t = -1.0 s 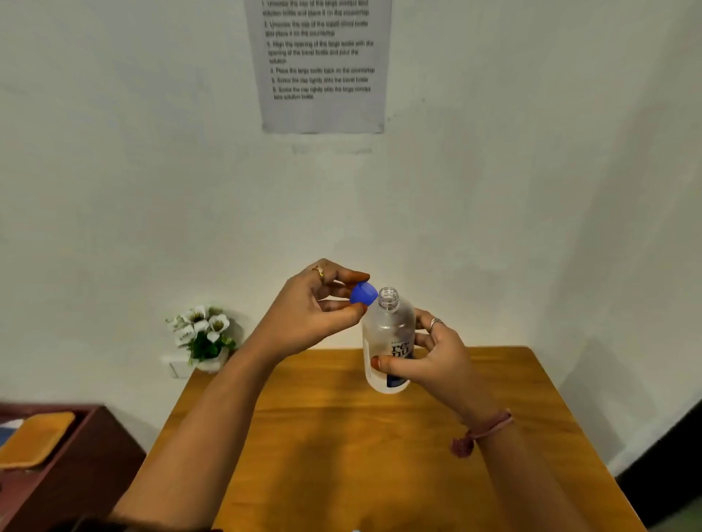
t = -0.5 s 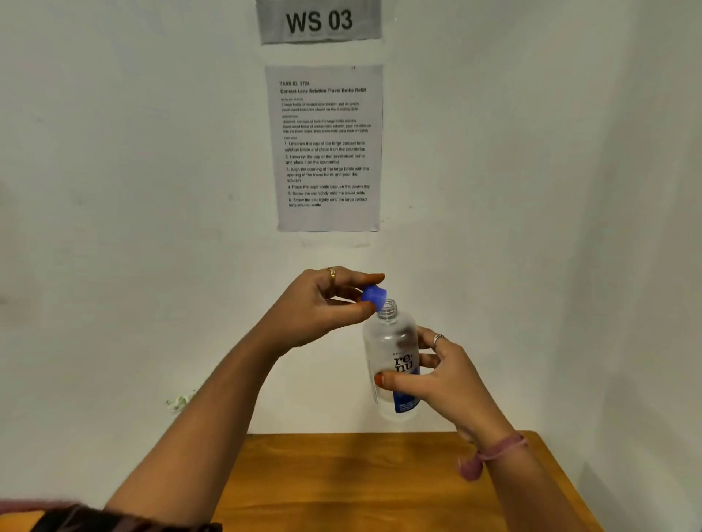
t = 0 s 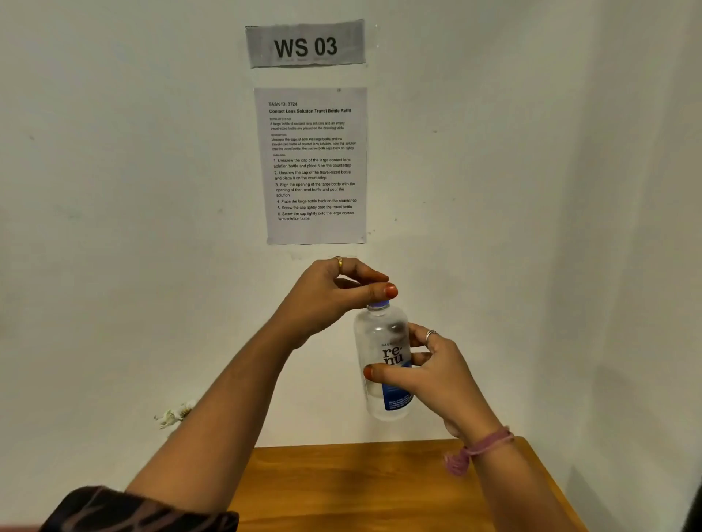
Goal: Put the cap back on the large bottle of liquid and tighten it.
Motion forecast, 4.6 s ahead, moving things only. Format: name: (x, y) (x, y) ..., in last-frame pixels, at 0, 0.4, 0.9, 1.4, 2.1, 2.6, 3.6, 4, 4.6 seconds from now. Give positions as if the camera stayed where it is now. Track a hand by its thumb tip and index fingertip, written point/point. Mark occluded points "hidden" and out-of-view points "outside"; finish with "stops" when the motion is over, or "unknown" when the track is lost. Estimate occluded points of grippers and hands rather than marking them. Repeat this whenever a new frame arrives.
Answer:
large clear contact lens solution bottle: (384, 361) (384, 365) (380, 363) (377, 367) (377, 361) (380, 361) (369, 389) (367, 393) (363, 397)
dark blue bottle cap: (377, 297) (380, 293) (378, 289) (376, 294) (375, 290) (378, 292) (358, 326) (367, 335) (361, 332)
left hand: (396, 290)/(391, 282) (385, 282)/(391, 280) (380, 275)/(391, 274) (370, 281)/(387, 277) (387, 274)/(388, 278) (380, 278)/(398, 278) (373, 358)/(364, 325) (370, 361)/(361, 327) (374, 329)/(365, 318)
right hand: (367, 367)/(389, 325) (368, 369)/(388, 335) (362, 368)/(383, 335) (358, 369)/(380, 337) (360, 361)/(382, 331) (367, 359)/(386, 331) (351, 388)/(374, 358) (349, 395)/(376, 362) (342, 400)/(372, 365)

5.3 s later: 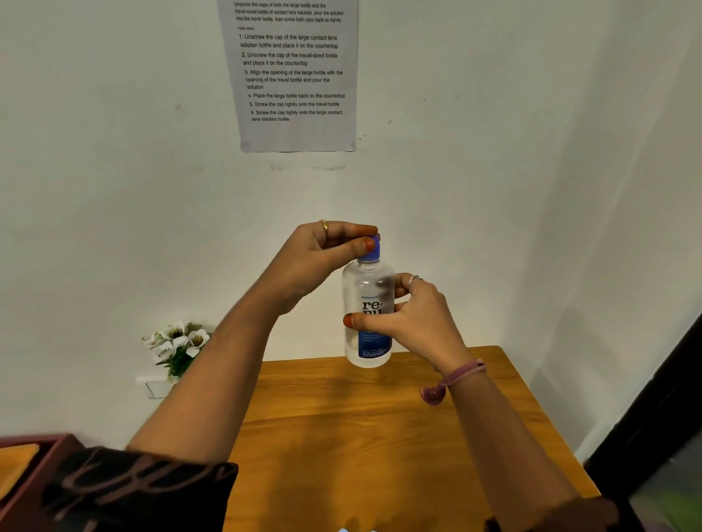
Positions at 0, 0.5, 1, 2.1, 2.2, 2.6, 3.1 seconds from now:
large clear contact lens solution bottle: (369, 312) (369, 309) (363, 308) (353, 442) (354, 453) (355, 469) (357, 476)
dark blue bottle cap: (371, 248) (372, 246) (362, 243) (353, 413) (357, 428) (357, 446) (358, 456)
left hand: (366, 243)/(376, 229) (367, 240)/(376, 225) (347, 233)/(359, 216) (352, 465)/(345, 411) (353, 478)/(348, 424) (354, 499)/(346, 445) (356, 504)/(350, 454)
right hand: (348, 312)/(378, 279) (349, 309)/(379, 275) (344, 309)/(371, 276) (356, 466)/(361, 427) (357, 477)/(362, 440) (361, 494)/(365, 461) (363, 503)/(367, 459)

